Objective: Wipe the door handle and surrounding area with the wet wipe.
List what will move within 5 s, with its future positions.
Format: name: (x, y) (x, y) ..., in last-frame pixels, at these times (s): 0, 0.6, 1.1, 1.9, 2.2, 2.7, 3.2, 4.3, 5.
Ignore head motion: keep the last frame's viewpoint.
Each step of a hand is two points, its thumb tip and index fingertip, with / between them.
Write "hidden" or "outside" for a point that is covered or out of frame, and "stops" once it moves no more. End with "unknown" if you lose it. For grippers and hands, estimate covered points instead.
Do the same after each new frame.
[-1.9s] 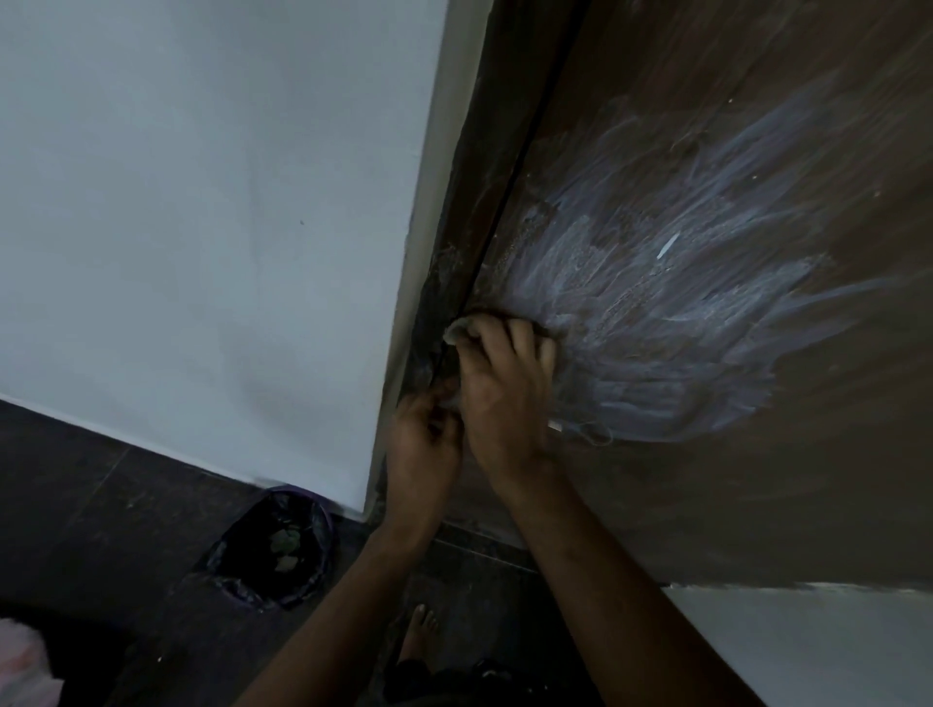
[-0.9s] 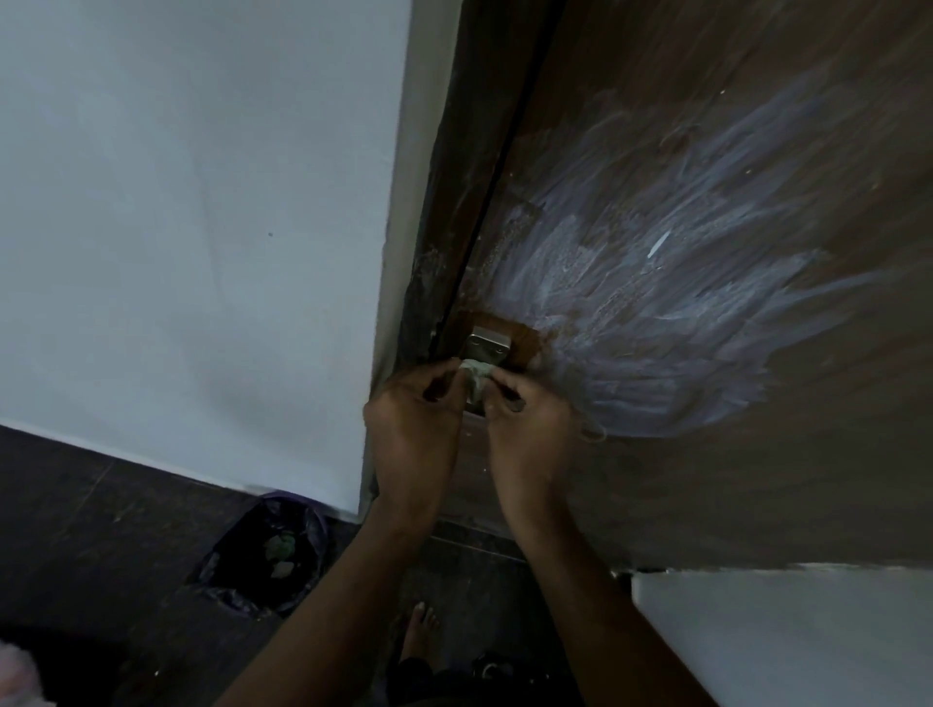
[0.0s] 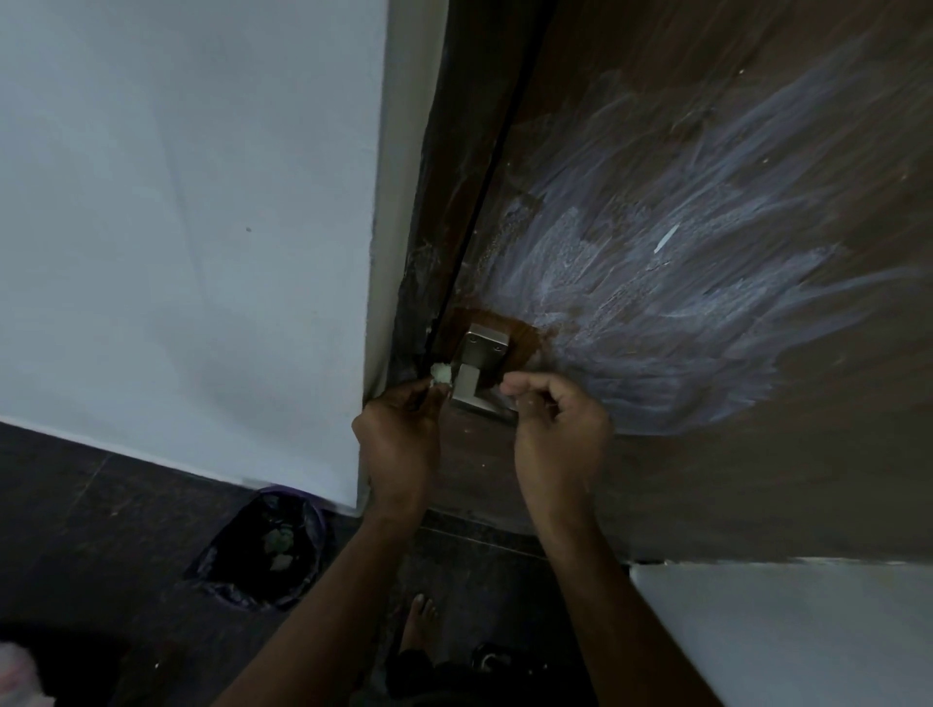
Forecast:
small crumpled pale green wet wipe: (440, 375) (445, 389) (445, 375) (445, 348) (450, 338) (459, 350) (466, 358) (485, 364) (479, 358)
left hand: (441, 388)/(433, 376) (463, 415)/(470, 410) (479, 412)/(486, 399) (450, 358)/(445, 345) (452, 353)/(448, 336) (468, 374)/(469, 358) (441, 379)/(438, 357) (471, 393)/(474, 348) (482, 373)/(463, 340)
right hand: (527, 388)/(507, 373) (538, 391)/(519, 375) (548, 386)/(527, 376) (526, 379)/(507, 366) (525, 383)/(506, 368) (482, 387)/(477, 356) (471, 382)/(478, 368) (489, 390)/(485, 375) (503, 378)/(508, 353)

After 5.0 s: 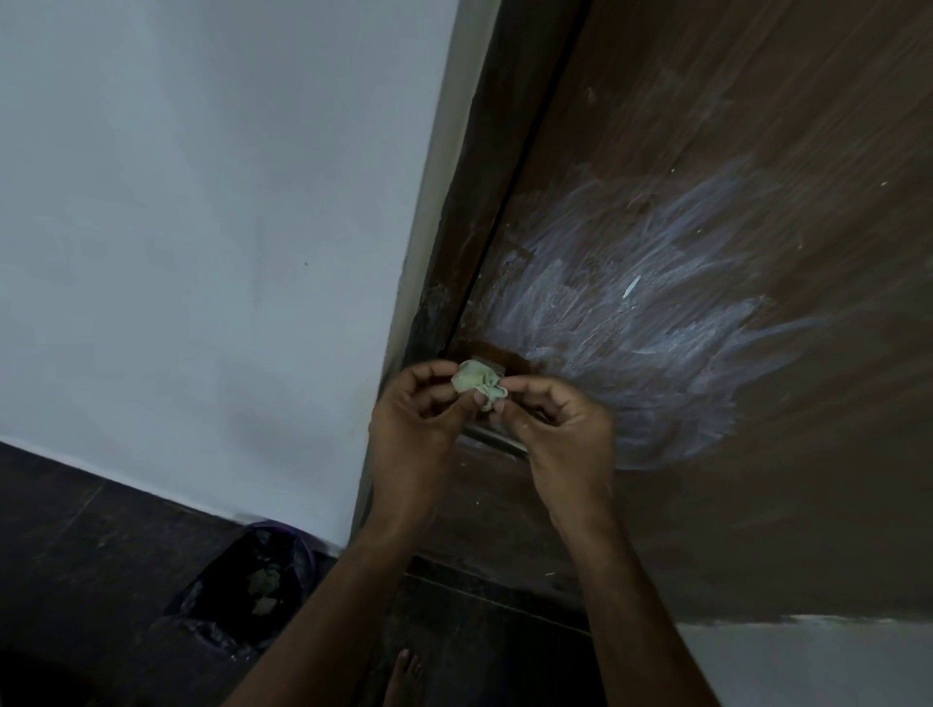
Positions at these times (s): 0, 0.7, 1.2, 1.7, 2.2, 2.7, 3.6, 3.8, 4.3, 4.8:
small crumpled pale green wet wipe: (478, 382) (486, 372) (475, 331) (482, 300) (457, 277) (444, 290) (428, 331) (420, 348) (423, 383) (419, 373)
left hand: (480, 395)/(465, 367) (478, 383)/(480, 360) (458, 377)/(452, 347) (440, 389)/(445, 348) (425, 407)/(422, 356) (416, 426)/(413, 380) (421, 402)/(417, 374) (422, 381)/(423, 366) (425, 403)/(428, 410) (422, 386)/(438, 407)
right hand: (498, 401)/(503, 379) (500, 382)/(512, 346) (495, 322)/(493, 313) (500, 298)/(496, 287) (475, 287)/(473, 261) (462, 295)/(458, 283) (446, 332)/(445, 345) (433, 363)/(427, 366) (465, 372)/(454, 359) (465, 378)/(453, 370)

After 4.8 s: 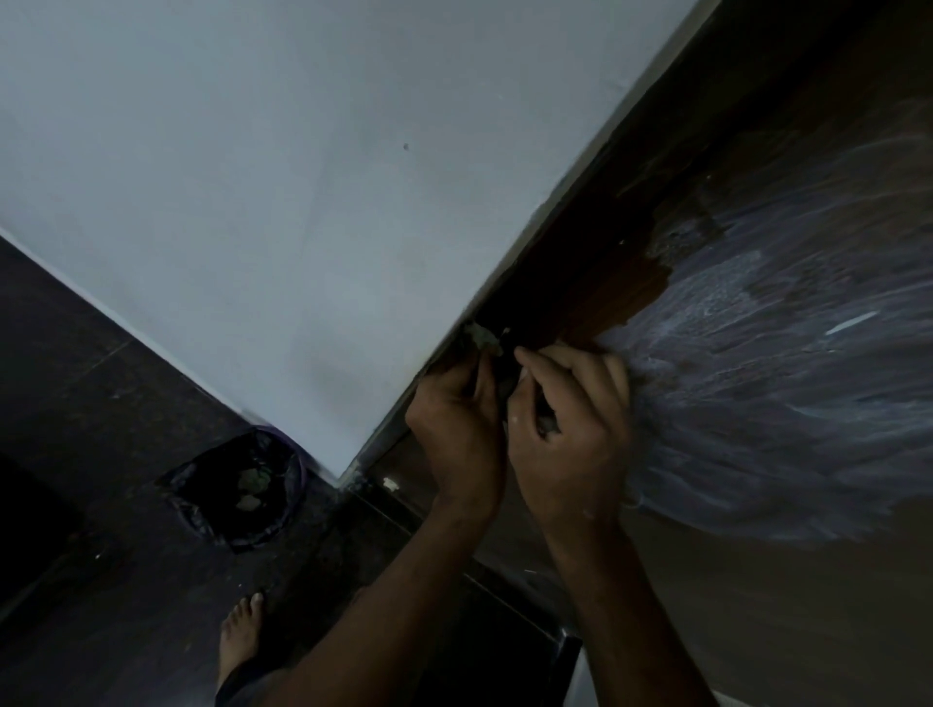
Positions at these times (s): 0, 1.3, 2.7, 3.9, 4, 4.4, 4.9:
small crumpled pale green wet wipe: (483, 340) (484, 386) (500, 429) hidden hidden (574, 482) (582, 482)
left hand: (482, 356)/(492, 387) (484, 396)/(489, 404) (497, 432)/(507, 437) (488, 435)/(498, 426) (484, 437)/(499, 427) (496, 451)/(515, 452) (508, 450)/(510, 450)
right hand: (544, 366)/(531, 351) (560, 393)/(552, 376) (500, 452)/(484, 444) (518, 453)/(514, 448) (505, 445)/(490, 433) (555, 474)/(559, 478) (573, 476)/(578, 485)

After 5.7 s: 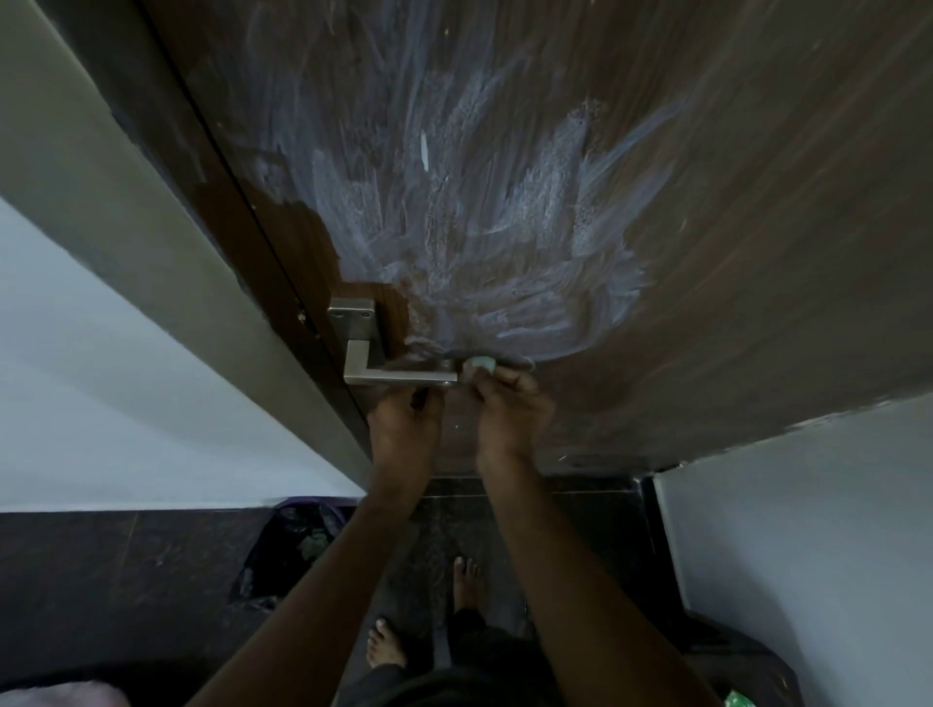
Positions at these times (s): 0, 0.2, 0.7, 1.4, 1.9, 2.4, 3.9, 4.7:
small crumpled pale green wet wipe: (480, 367) (515, 376) (520, 372) (613, 326) (649, 269) (604, 274) (505, 357) (437, 360)
left hand: (432, 389)/(434, 386) (444, 390)/(448, 388) (480, 388)/(486, 374) (520, 380)/(525, 352) (530, 366)/(536, 345) (513, 363)/(519, 345) (453, 365)/(457, 345) (402, 390)/(413, 364)
right hand: (472, 372)/(482, 368) (506, 381)/(516, 379) (515, 370)/(524, 372) (616, 337)/(627, 330) (664, 284)/(674, 270) (626, 284)/(631, 268) (506, 372)/(507, 359) (442, 376)/(446, 371)

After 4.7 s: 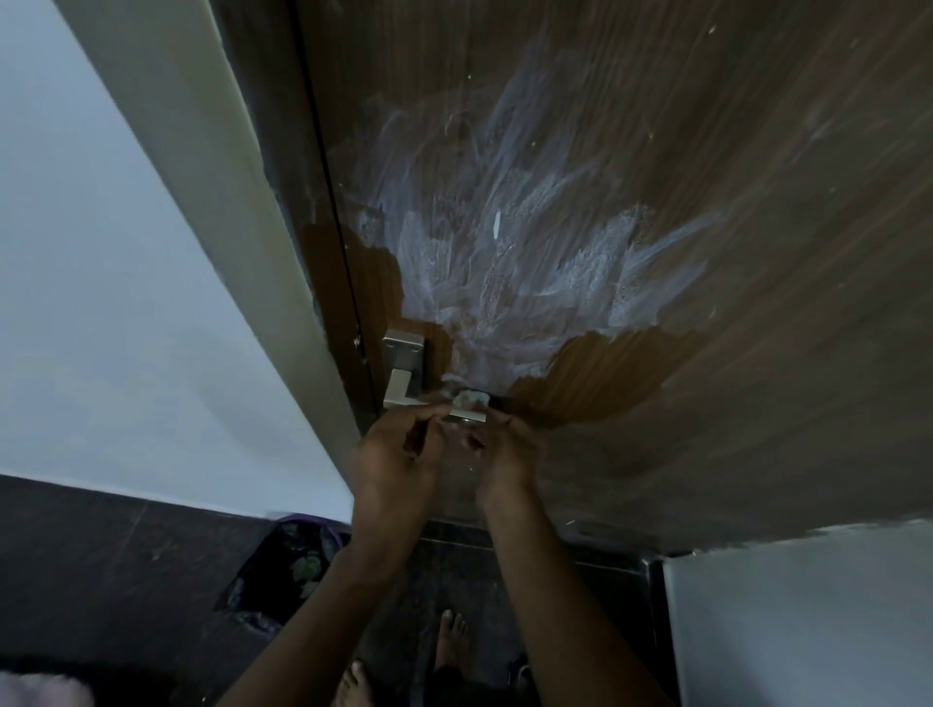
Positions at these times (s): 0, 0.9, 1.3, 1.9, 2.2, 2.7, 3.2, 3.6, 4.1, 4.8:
small crumpled pale green wet wipe: (468, 399) (459, 375) (450, 394) (478, 357) (454, 374) (464, 341) (535, 365) (496, 349) (537, 373) (605, 329)
left hand: (436, 420)/(450, 398) (435, 383)/(449, 362) (425, 389)/(439, 367) (437, 377)/(447, 356) (423, 369)/(434, 344) (437, 367)/(445, 342) (458, 367)/(473, 339) (473, 368)/(489, 343) (463, 378)/(479, 356) (531, 365)/(547, 340)
right hand: (470, 415)/(474, 411) (448, 378)/(448, 388) (467, 412)/(438, 406) (468, 358)/(468, 367) (448, 375)/(463, 371) (463, 345)/(471, 344) (535, 376)/(542, 367) (492, 369)/(489, 358) (533, 390)/(539, 380) (610, 347)/(615, 330)

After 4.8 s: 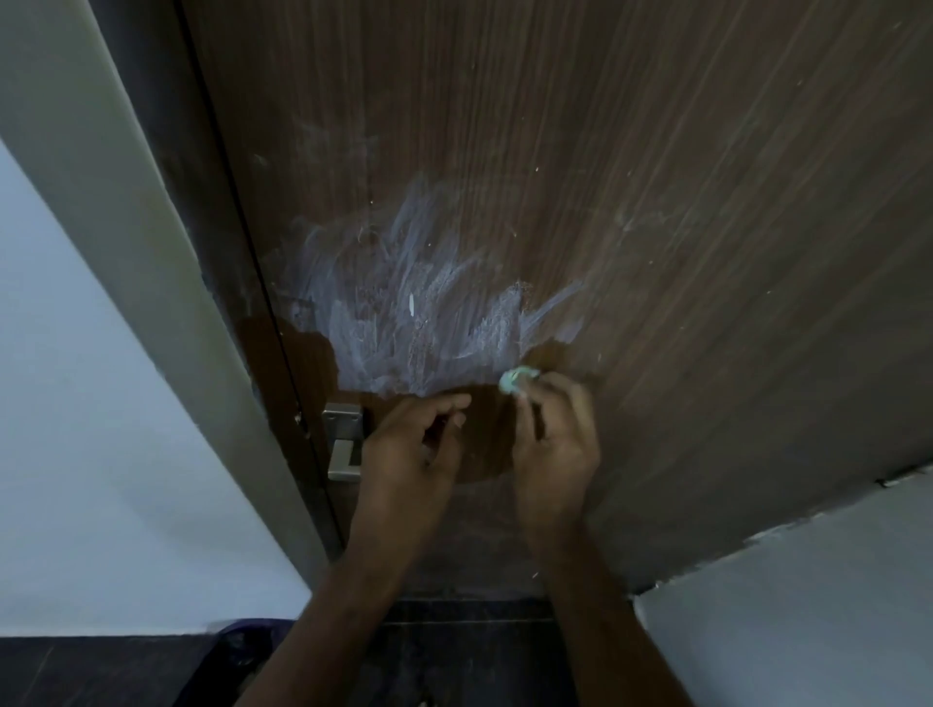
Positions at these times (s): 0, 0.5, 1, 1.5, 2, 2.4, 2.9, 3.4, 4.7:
small crumpled pale green wet wipe: (518, 380) (517, 369) (494, 355) (465, 370) (484, 345) (502, 383) (460, 394) (414, 408) (358, 392)
left hand: (457, 419)/(468, 396) (441, 422)/(453, 396) (437, 394)/(442, 367) (413, 374)/(415, 343) (401, 395)/(403, 363) (401, 412)/(408, 384) (391, 411)/(393, 383) (371, 410)/(375, 383) (316, 421)/(312, 394)
right hand: (524, 395)/(526, 381) (523, 388)/(528, 366) (508, 362)/(510, 342) (478, 381)/(475, 359) (493, 359)/(489, 340) (512, 397)/(507, 378) (474, 409)/(468, 390) (438, 424)/(423, 401) (368, 398)/(359, 384)

